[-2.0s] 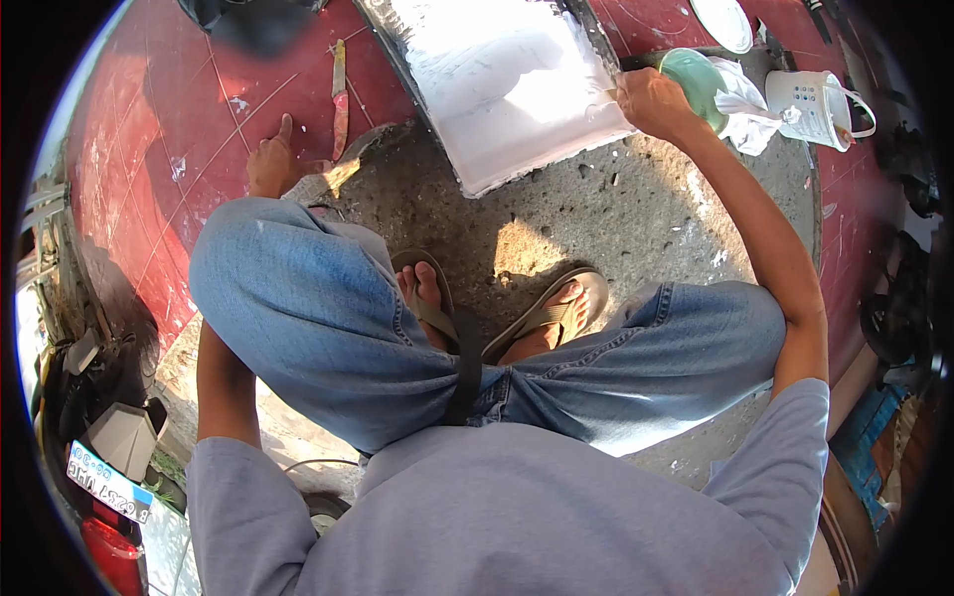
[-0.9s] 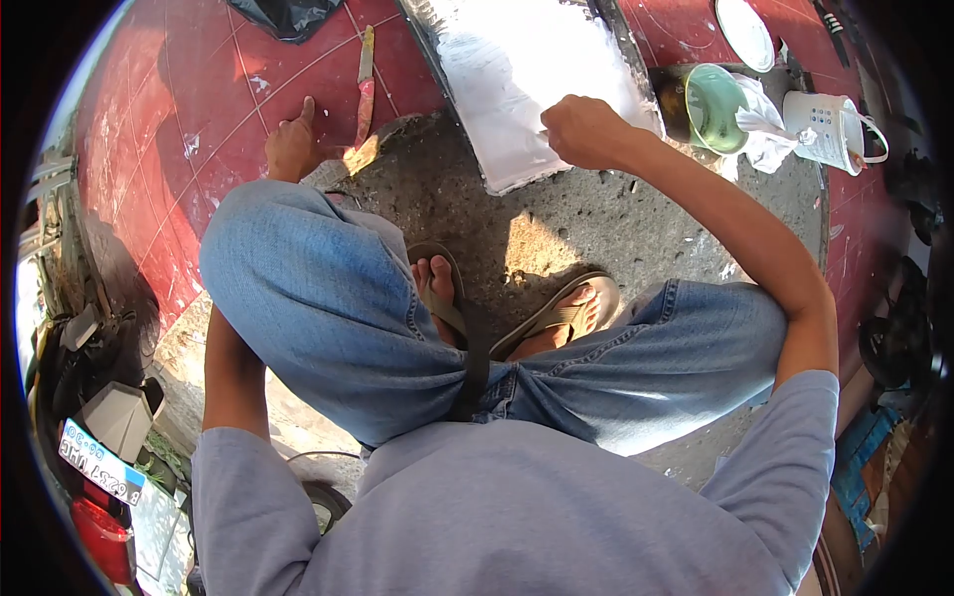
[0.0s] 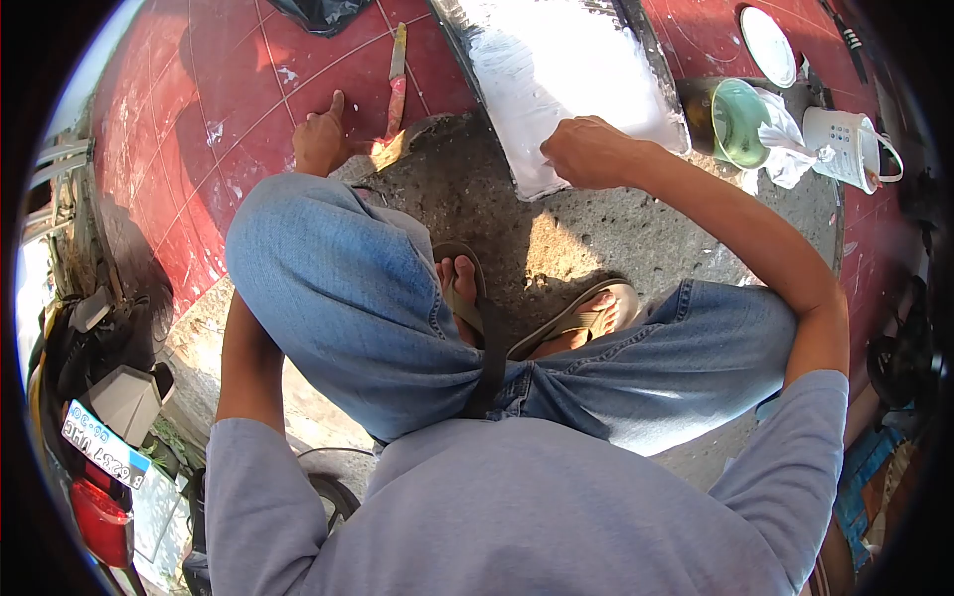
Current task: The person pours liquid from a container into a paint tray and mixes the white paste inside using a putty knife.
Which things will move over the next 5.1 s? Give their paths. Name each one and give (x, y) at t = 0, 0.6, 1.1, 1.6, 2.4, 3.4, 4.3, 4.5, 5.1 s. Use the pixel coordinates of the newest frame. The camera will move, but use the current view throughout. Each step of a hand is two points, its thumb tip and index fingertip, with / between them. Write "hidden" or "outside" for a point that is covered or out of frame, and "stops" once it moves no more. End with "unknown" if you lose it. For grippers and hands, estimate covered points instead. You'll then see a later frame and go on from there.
paint-covered putty knife: (546, 162) (560, 160) (549, 141) (556, 143) (622, 128) (653, 114) (668, 119) (652, 120) (612, 124)
right hand: (562, 158)/(567, 157) (578, 156)/(581, 157) (567, 147)/(569, 145) (570, 145)/(575, 145) (635, 125)/(645, 127) (670, 133)/(670, 130) (676, 126)/(680, 123) (670, 126)/(672, 125) (623, 129)/(630, 130)

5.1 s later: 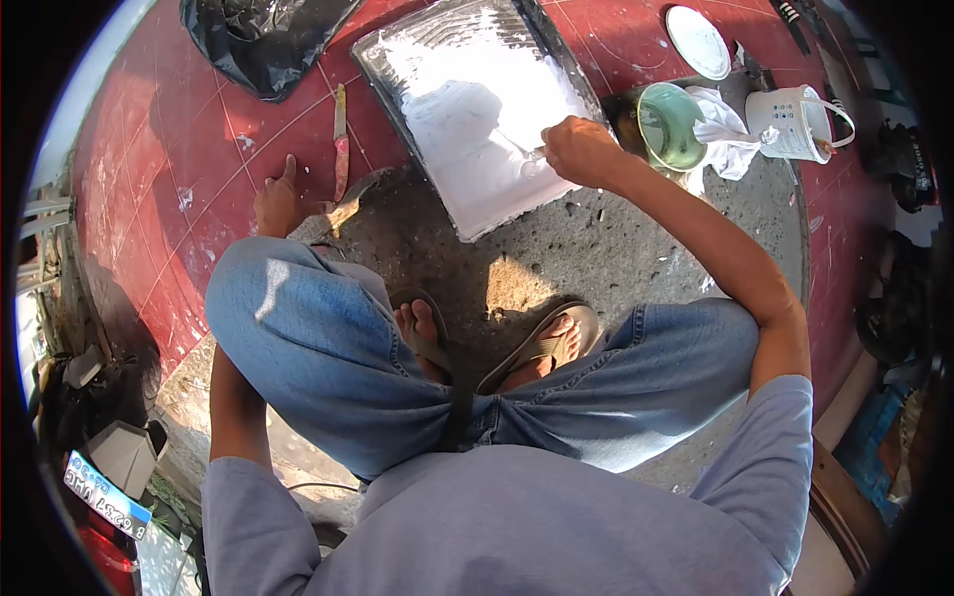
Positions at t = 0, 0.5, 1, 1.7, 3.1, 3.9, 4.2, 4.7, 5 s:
paint-covered putty knife: (537, 153) (488, 178) (476, 205) (512, 181) (565, 158) (568, 154) (568, 152) (572, 157) (562, 159)
right hand: (547, 157)/(555, 156) (503, 176)/(511, 176) (492, 206)/(500, 205) (523, 179)/(532, 178) (587, 143)/(593, 144) (588, 137)/(594, 137) (590, 135)/(596, 134) (584, 144)/(596, 145) (574, 155)/(581, 152)

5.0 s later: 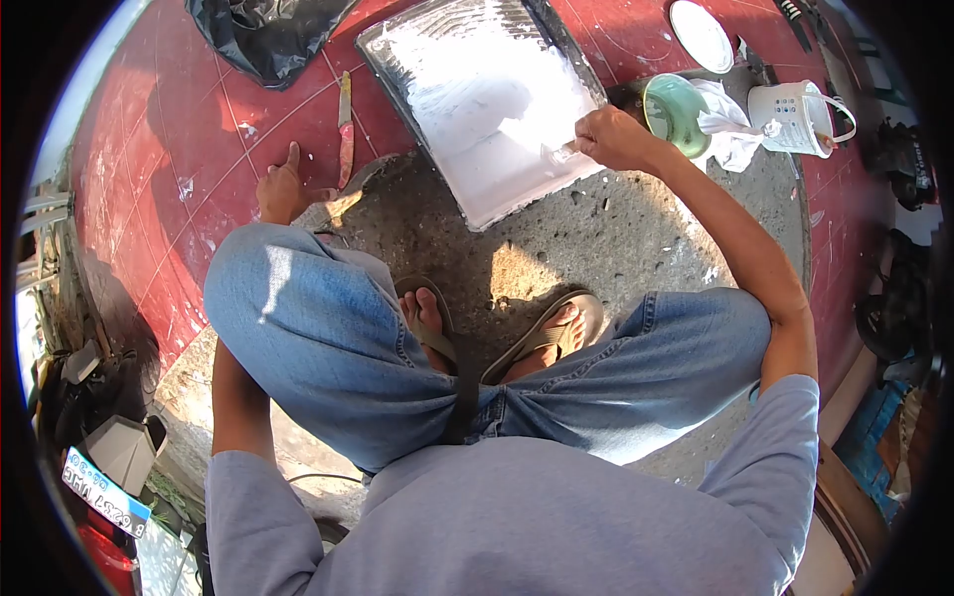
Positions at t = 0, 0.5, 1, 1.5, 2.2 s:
paint-covered putty knife: (569, 146) (571, 140) (535, 145) (501, 173) hidden
right hand: (582, 142)/(588, 140) (582, 140)/(588, 137) (549, 154)/(556, 152) (524, 170)/(526, 166) (499, 185)/(504, 182)

